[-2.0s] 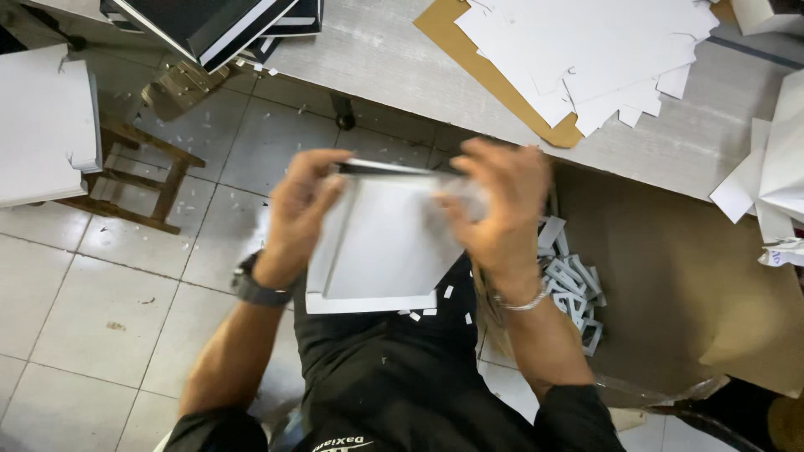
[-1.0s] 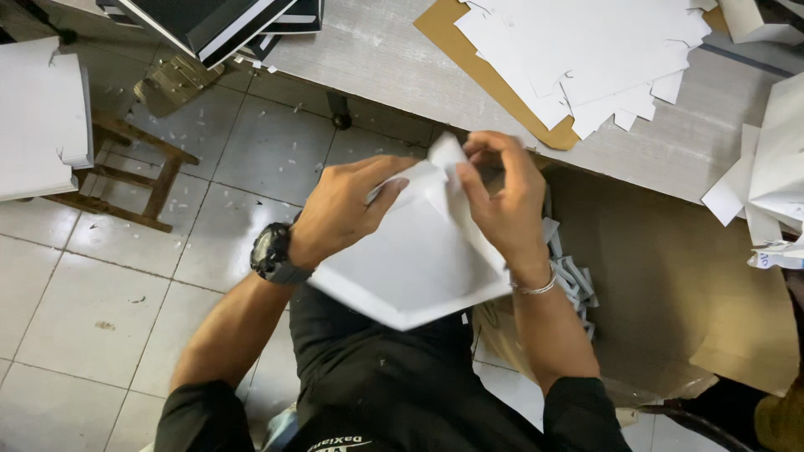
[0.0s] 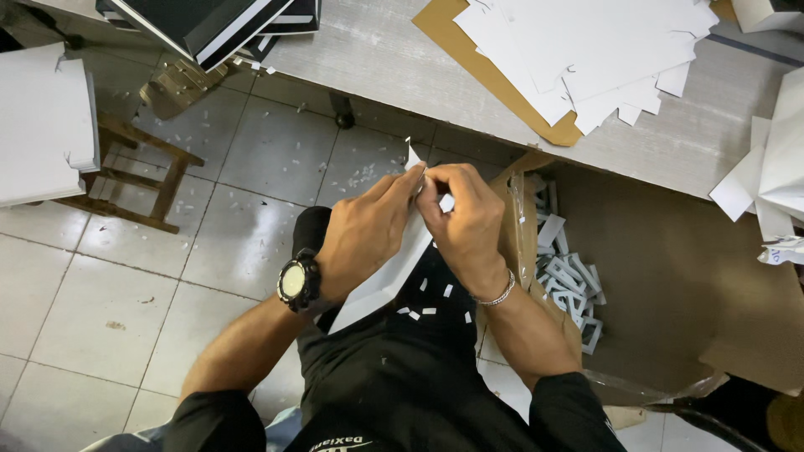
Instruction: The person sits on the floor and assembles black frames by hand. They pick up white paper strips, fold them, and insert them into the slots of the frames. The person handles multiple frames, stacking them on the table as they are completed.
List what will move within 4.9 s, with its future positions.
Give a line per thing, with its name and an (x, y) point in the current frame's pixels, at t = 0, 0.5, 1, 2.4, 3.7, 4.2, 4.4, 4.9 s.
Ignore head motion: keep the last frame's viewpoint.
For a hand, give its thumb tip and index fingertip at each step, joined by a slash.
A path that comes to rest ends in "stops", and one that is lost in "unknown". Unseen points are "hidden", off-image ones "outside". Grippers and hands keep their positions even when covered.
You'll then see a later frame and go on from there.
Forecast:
black and white folded cardboard frame: (400, 257) (427, 219) (414, 251) (412, 231) (409, 233) (409, 245) (408, 250) (404, 233)
left hand: (401, 199)/(421, 173) (377, 197)/(389, 173) (394, 214)/(407, 200) (423, 237)/(427, 197) (426, 240)/(432, 231) (418, 227)/(419, 229) (401, 210)/(400, 218) (291, 173)/(296, 151)
right hand: (428, 175)/(427, 180) (519, 157)/(534, 162) (433, 195)/(432, 183) (429, 211)/(434, 206) (434, 237)/(439, 218) (426, 230)/(433, 224) (415, 232)/(415, 218) (519, 190)/(521, 179)

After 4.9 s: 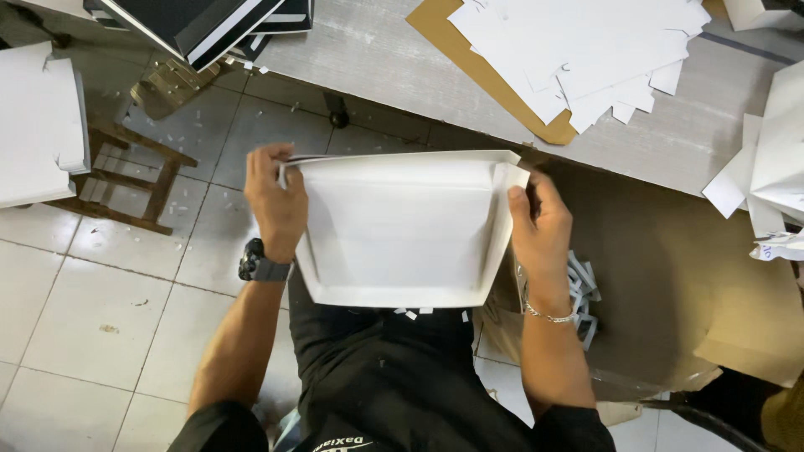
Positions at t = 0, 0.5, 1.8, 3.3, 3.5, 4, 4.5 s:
black and white folded cardboard frame: (400, 232) (420, 250) (390, 247) (434, 245) (434, 244) (432, 253) (431, 256)
left hand: (285, 173)/(290, 151) (439, 208)/(445, 171) (377, 184)/(385, 156) (438, 214)/(422, 199) (440, 217)/(422, 201) (442, 228)/(430, 205) (441, 232)/(427, 196)
right hand: (514, 189)/(516, 177) (462, 182)/(469, 176) (532, 164)/(532, 176) (452, 192)/(447, 187) (454, 192)/(448, 190) (454, 199)/(448, 195) (448, 202)/(441, 201)

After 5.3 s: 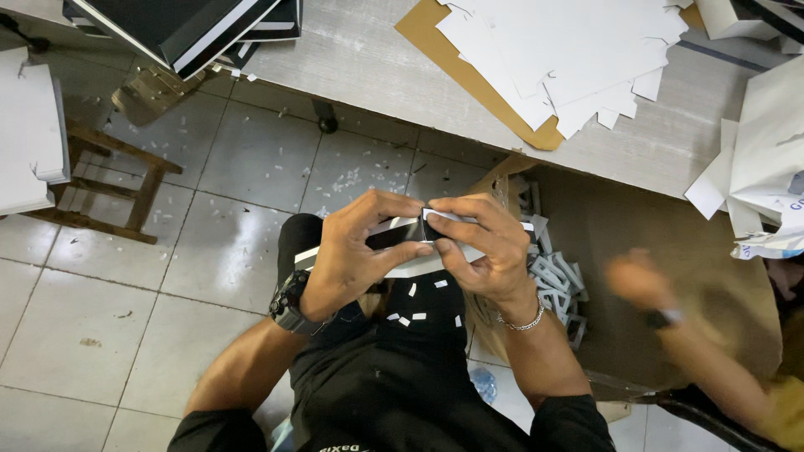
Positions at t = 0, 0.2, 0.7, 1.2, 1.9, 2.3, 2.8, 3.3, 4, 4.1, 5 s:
black and white folded cardboard frame: (412, 249) (414, 247) (416, 280) (425, 282) (466, 198) (448, 116) outside outside outside stops
black and white cardboard frame blank: (559, 48) (559, 48) (559, 48) (559, 48) (559, 48) (559, 48) (559, 48) (559, 48) (553, 14) (564, 11) (601, 6)
stack of white die-cut sheets: (563, 60) (563, 60) (563, 60) (563, 60) (563, 60) (563, 60) (563, 60) (563, 60) (557, 28) (558, 28) (633, 55)
left hand: (430, 248)/(417, 213) (431, 248)/(418, 213) (434, 243)/(424, 210) (435, 234)/(429, 180) (414, 265)/(414, 240) (427, 247)/(424, 209) (266, 12)/outside (166, 7)/outside (433, 132)/(444, 87) (461, 167)/(473, 104) (470, 128)/(471, 89)
right hand: (436, 234)/(426, 221) (436, 234)/(426, 223) (426, 232)/(430, 222) (471, 198)/(471, 184) (539, 205)/(558, 159) (553, 188)/(585, 152) (559, 198)/(567, 172) (538, 181)/(548, 155) (478, 140)/(506, 98) (469, 147)/(487, 105) (611, 94)/(607, 74)

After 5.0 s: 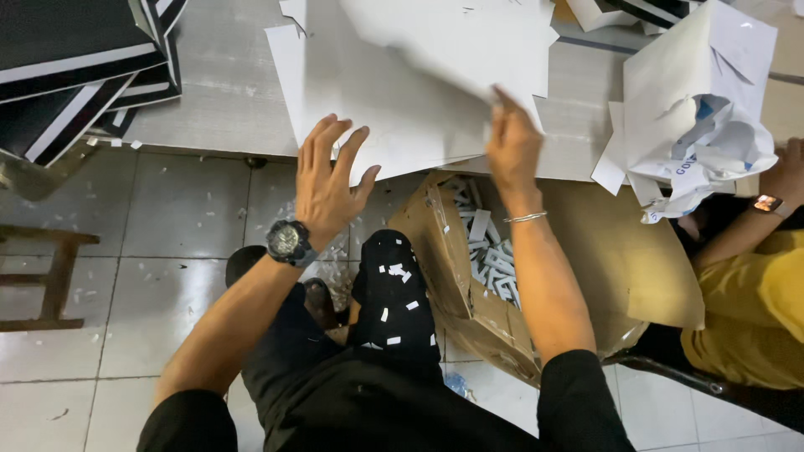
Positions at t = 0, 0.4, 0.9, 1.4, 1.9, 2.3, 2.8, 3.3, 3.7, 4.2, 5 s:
black and white cardboard frame blank: (452, 50) (543, 66) (398, 96) (384, 83) (387, 70) (395, 70) (391, 73) (388, 76) (390, 81) (392, 77) (384, 81)
left hand: (376, 162)/(367, 128) (428, 194)/(447, 137) (351, 174)/(370, 153) (363, 165)/(368, 159) (366, 147)/(371, 94) (365, 140)/(377, 110) (361, 139)/(373, 112) (364, 141)/(371, 111) (368, 145)/(376, 99) (366, 145)/(374, 131) (369, 173)/(383, 152)
right hand: (501, 108)/(494, 89) (495, 131)/(519, 126) (420, 213)/(438, 187) (437, 168)/(432, 164) (430, 149)/(438, 121) (359, 183)/(369, 134) (445, 168)/(448, 139) (361, 185)/(369, 144) (435, 154)/(445, 131) (422, 147)/(432, 135) (412, 190)/(415, 155)

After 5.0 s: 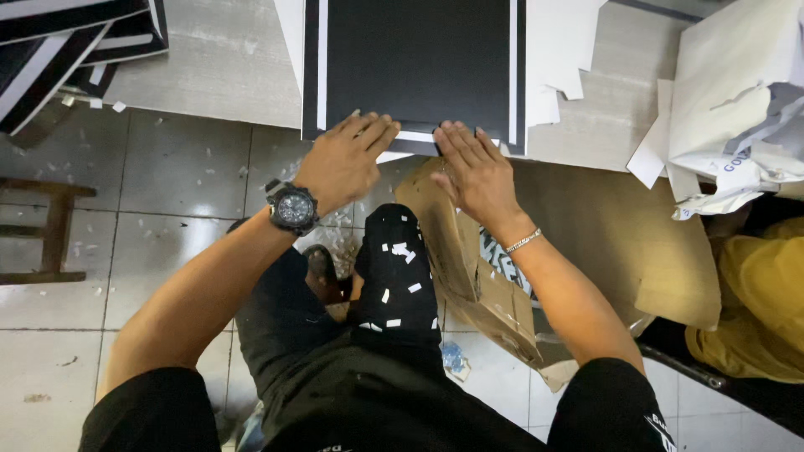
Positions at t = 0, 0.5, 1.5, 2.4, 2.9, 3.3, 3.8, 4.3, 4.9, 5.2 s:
black and white cardboard frame blank: (415, 60) (415, 56) (413, 45) (412, 60) (413, 58) (412, 55) (460, 97) (413, 88) (408, 57) (412, 61)
left hand: (382, 151)/(399, 128) (385, 164)/(398, 125) (388, 109)/(395, 92) (393, 153)/(392, 118) (390, 153)/(392, 117) (423, 138)/(419, 93) (379, 112)/(415, 116) (392, 208)/(382, 129) (338, 128)/(341, 137) (355, 122)/(357, 64)
right hand: (428, 172)/(435, 133) (407, 164)/(419, 121) (436, 118)/(440, 105) (416, 173)/(441, 121) (434, 144)/(444, 107) (490, 142)/(502, 114) (605, 104)/(651, 75) (457, 179)/(457, 170) (464, 157)/(467, 156) (462, 139)/(471, 101)

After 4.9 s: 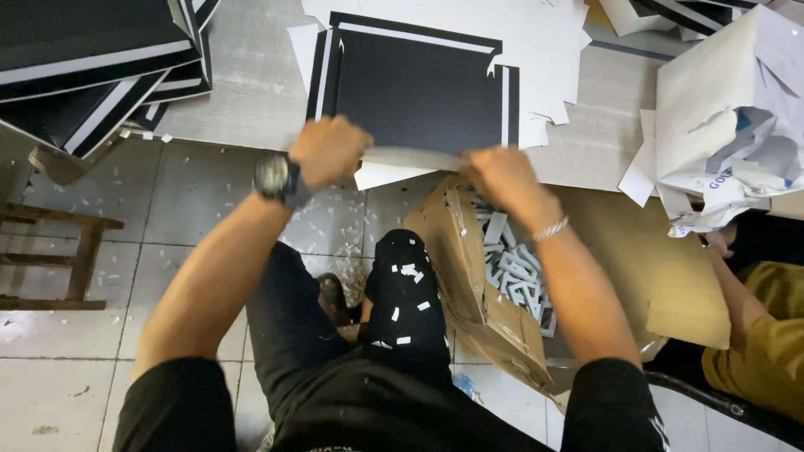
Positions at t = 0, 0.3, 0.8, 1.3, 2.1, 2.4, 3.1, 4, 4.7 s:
left hand: (353, 156)/(355, 164) (368, 150)/(371, 102) (381, 141)/(391, 110) (382, 148)/(385, 112) (375, 156)/(375, 140) (375, 151)/(370, 149) (376, 150)/(373, 145) (372, 176)/(390, 149) (373, 182)/(387, 153)
right hand: (466, 179)/(469, 178) (464, 163)/(471, 130) (368, 192)/(383, 144) (454, 186)/(461, 153) (423, 160)/(435, 148) (420, 158)/(437, 151) (470, 157)/(475, 154) (401, 192)/(422, 150) (461, 189)/(482, 151)

